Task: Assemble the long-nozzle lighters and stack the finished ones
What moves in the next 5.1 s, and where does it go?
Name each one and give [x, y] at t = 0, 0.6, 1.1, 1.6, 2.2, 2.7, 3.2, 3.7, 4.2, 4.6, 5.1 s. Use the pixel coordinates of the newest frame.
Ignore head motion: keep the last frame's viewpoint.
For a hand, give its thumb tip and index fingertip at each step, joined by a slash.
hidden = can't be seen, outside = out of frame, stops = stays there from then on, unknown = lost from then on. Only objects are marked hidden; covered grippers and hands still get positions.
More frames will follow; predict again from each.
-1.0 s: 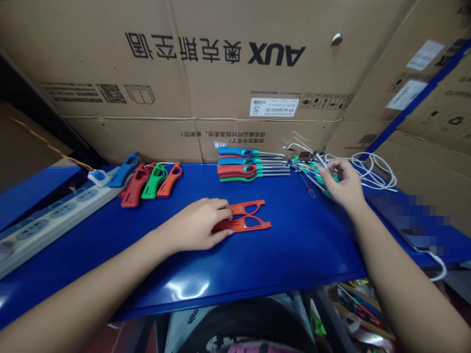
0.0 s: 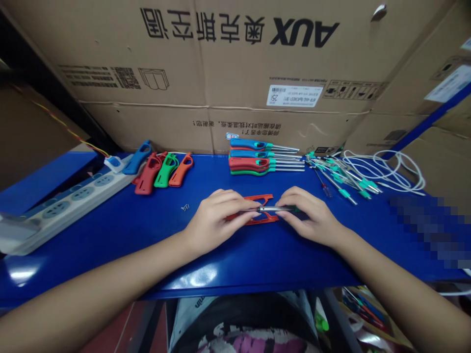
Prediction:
metal nozzle with green collar and wires: [282, 209] [282, 213] [281, 214] [280, 214] [279, 215] [279, 214] [283, 210] [293, 203] [294, 211] stops
left hand: [256, 215]/[262, 207] [261, 220]/[263, 214] [263, 221]/[261, 219] [259, 219]/[259, 217] [259, 220]/[258, 220] [261, 221]/[259, 221] [263, 230]/[260, 203] [251, 212]/[259, 196] [249, 205]/[255, 204] [250, 209]/[256, 209] [248, 202]/[257, 197]
right hand: [280, 213]/[276, 208] [288, 213]/[281, 213] [288, 215]/[279, 214] [282, 216]/[275, 210] [282, 217]/[275, 212] [281, 215]/[273, 210] [284, 213]/[278, 209] [291, 207]/[287, 205] [292, 216]/[287, 215] [292, 217]/[288, 216] [292, 213]/[287, 213]

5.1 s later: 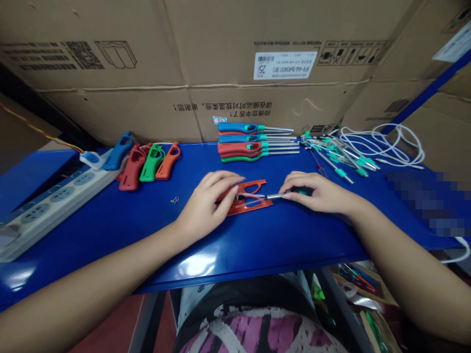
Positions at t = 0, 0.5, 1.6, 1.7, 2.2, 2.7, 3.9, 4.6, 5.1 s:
metal nozzle with green collar and wires: [287, 195] [279, 201] [286, 197] [286, 195] [286, 193] [284, 196] [286, 203] stops
left hand: [237, 190]/[246, 184] [258, 207]/[262, 196] [267, 205]/[265, 199] [266, 202]/[265, 198] [268, 204]/[273, 198] [271, 206]/[277, 201] [271, 210]/[273, 207] [273, 210]/[272, 213] [258, 205]/[262, 197]
right hand: [285, 197]/[280, 198] [279, 203]/[273, 204] [282, 201]/[277, 202] [282, 198]/[277, 200] [282, 195]/[277, 196] [282, 197]/[277, 199] [281, 204]/[279, 207] [278, 205]/[280, 208] [275, 205]/[276, 204]

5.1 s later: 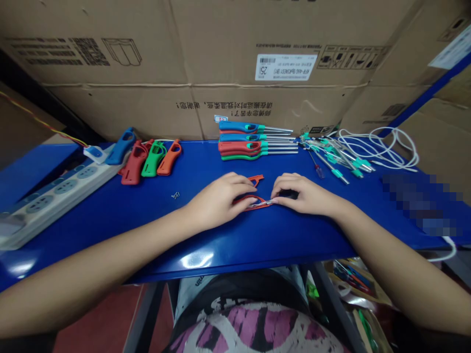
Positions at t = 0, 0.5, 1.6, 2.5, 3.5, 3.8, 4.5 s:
left hand: [256, 201]/[260, 194] [236, 209]/[240, 208] [239, 208]/[241, 208] [238, 201]/[245, 200] [239, 216]/[244, 203] [240, 218]/[245, 202] [233, 214]/[241, 205]
right hand: [272, 202]/[273, 202] [268, 205]/[267, 204] [264, 210]/[264, 209] [264, 208]/[264, 209] [265, 210]/[264, 212] stops

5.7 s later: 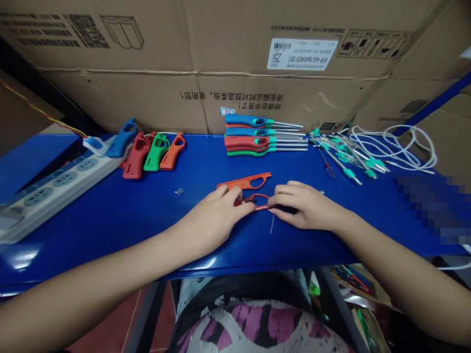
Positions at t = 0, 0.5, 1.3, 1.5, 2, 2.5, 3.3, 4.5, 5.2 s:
small green plastic trigger: hidden hidden hidden hidden hidden hidden [326, 148] [265, 202] [259, 204]
left hand: [238, 212]/[255, 208] [236, 213]/[253, 209] [246, 215]/[265, 203] [245, 216]/[265, 202] [244, 216]/[264, 204] [246, 211]/[257, 198] [247, 210]/[250, 203] [250, 212]/[256, 207] [251, 212]/[255, 209]
right hand: [273, 211]/[268, 209] [273, 212]/[273, 213] [274, 212]/[269, 212] [273, 213]/[268, 212] [273, 215]/[267, 213] [320, 159]/[319, 156] [326, 157]/[324, 157] [278, 201]/[275, 204] [273, 205]/[269, 207]

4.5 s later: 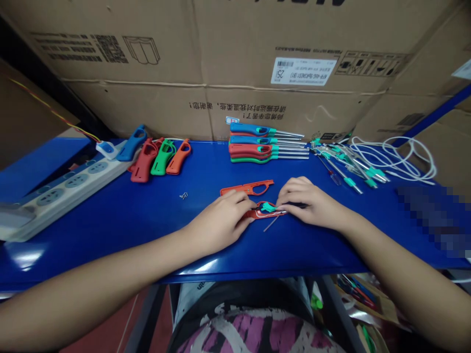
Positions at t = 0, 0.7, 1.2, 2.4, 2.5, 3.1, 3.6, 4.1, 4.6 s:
small clear gas tank with white valve: hidden hidden hidden hidden hidden hidden [358, 168] [258, 209] [260, 205]
left hand: [253, 217]/[259, 212] [254, 218]/[258, 214] [253, 219]/[257, 212] [251, 217]/[257, 207] [252, 217]/[255, 209] [248, 217]/[251, 212] [253, 220]/[261, 211] [258, 217]/[274, 196] [258, 214]/[274, 201]
right hand: [280, 208]/[278, 210] [276, 211]/[271, 213] [276, 211]/[270, 215] [332, 170]/[336, 164] [334, 172]/[341, 166] [352, 174]/[353, 175] [349, 169]/[350, 168] [258, 216]/[258, 209] [264, 212]/[260, 200]

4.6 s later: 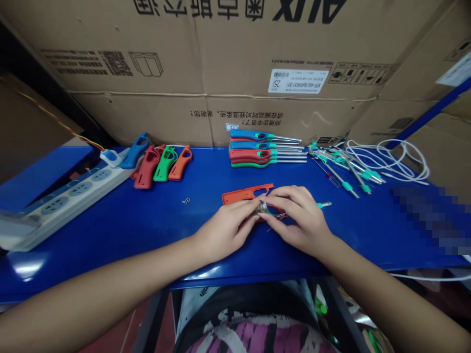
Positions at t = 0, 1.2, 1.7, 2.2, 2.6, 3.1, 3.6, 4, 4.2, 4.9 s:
left hand: [260, 217]/[275, 204] [261, 209]/[266, 206] [262, 208]/[263, 213] [261, 207]/[263, 214] [261, 209]/[264, 217] [262, 210]/[264, 216] [262, 210]/[264, 221] [263, 217]/[263, 211] [262, 215]/[265, 213] [265, 217]/[270, 215]
right hand: [265, 215]/[261, 203] [271, 215]/[266, 217] [270, 213]/[265, 216] [271, 211]/[266, 214] [270, 211]/[266, 215] [270, 210]/[269, 216] [268, 209]/[267, 216] [268, 207]/[269, 210] [269, 207]/[270, 210] [267, 209]/[271, 214]

